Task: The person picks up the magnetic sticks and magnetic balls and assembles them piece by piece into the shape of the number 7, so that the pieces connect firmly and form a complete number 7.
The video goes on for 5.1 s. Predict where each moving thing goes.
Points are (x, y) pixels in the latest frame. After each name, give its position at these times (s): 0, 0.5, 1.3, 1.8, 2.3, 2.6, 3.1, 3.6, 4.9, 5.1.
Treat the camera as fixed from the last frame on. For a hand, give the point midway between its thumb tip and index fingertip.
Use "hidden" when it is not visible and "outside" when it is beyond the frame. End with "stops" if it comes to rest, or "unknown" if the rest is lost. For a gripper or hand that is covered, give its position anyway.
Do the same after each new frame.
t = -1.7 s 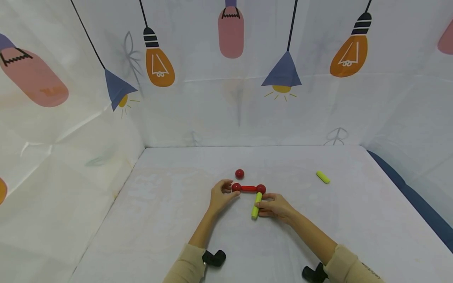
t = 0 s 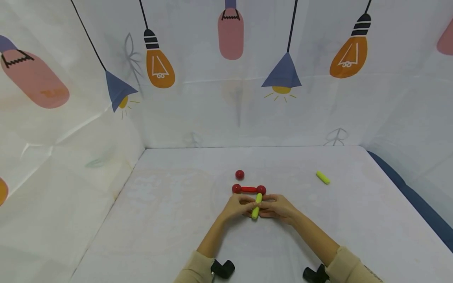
short yellow magnetic stick: (323, 178) (323, 178) (323, 178) (323, 178) (323, 178) (321, 176) (322, 176) (320, 178) (293, 188) (290, 189)
right hand: (261, 204) (263, 207) (299, 186) (321, 172) (324, 173) (325, 175) (326, 176) (325, 177) (298, 187) (294, 188)

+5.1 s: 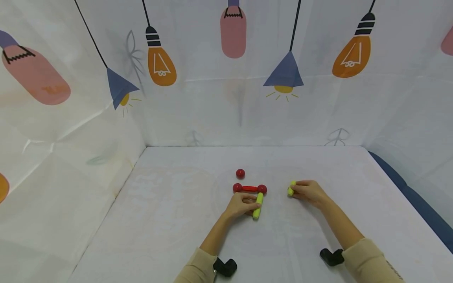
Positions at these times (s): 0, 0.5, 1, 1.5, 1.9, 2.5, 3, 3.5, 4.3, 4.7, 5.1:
short yellow magnetic stick: (292, 189) (285, 192) (278, 199) (273, 204) (268, 209) (264, 217) (260, 224) (256, 228) (254, 227) (261, 225) (274, 208)
right hand: (295, 188) (288, 192) (281, 198) (276, 203) (271, 208) (264, 216) (260, 223) (256, 230) (254, 227) (261, 224) (276, 207)

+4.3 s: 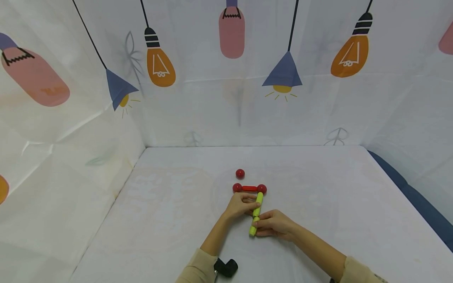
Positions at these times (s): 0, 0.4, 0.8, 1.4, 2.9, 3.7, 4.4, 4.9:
short yellow magnetic stick: (254, 226) (260, 224) (274, 207) (280, 205) (257, 226) (253, 226) stops
right hand: (254, 227) (260, 224) (275, 207) (280, 208) (257, 226) (252, 226) (253, 223) (253, 222)

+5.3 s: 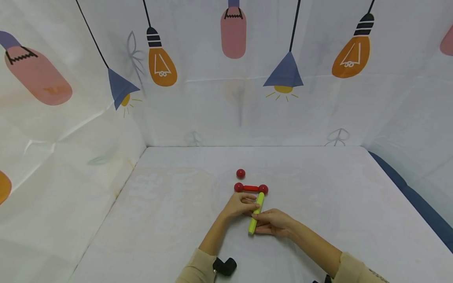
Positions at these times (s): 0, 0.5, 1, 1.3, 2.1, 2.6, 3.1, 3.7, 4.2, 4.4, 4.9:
long yellow magnetic stick: (259, 204) (259, 204) (259, 204) (259, 204) (260, 204) (259, 203) (260, 202) (260, 195) (260, 191) (259, 189) (260, 187)
short yellow magnetic stick: (253, 225) (253, 225) (254, 225) (254, 225) (254, 224) (254, 224) (255, 223) (255, 215) (255, 209) stops
red magnetic ball: (241, 174) (241, 174) (241, 174) (241, 174) (241, 171) (238, 170) (230, 175) (229, 186) (232, 194) (237, 198) (242, 204)
red magnetic stick with a ball on each end: (251, 188) (251, 188) (251, 188) (251, 188) (251, 188) (251, 188) (251, 187) (252, 181) (252, 177) stops
left hand: (259, 205) (237, 193) (232, 175) (236, 172) (244, 171) (240, 171) (230, 176) (229, 188) (234, 195) (239, 200) (245, 206)
right hand: (253, 221) (254, 221) (254, 221) (254, 221) (255, 221) (255, 221) (255, 219) (256, 210) (256, 204) (257, 202) (257, 200)

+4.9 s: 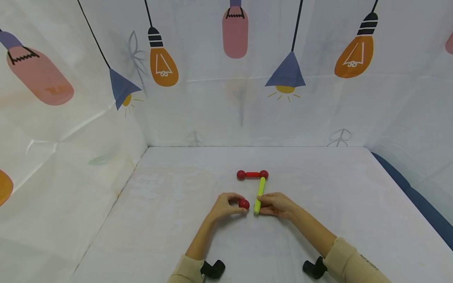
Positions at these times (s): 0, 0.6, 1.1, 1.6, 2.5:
red magnetic ball: (243, 204) (248, 209) (250, 214) (253, 216) (255, 215)
left hand: (247, 207) (251, 212) (254, 218) stops

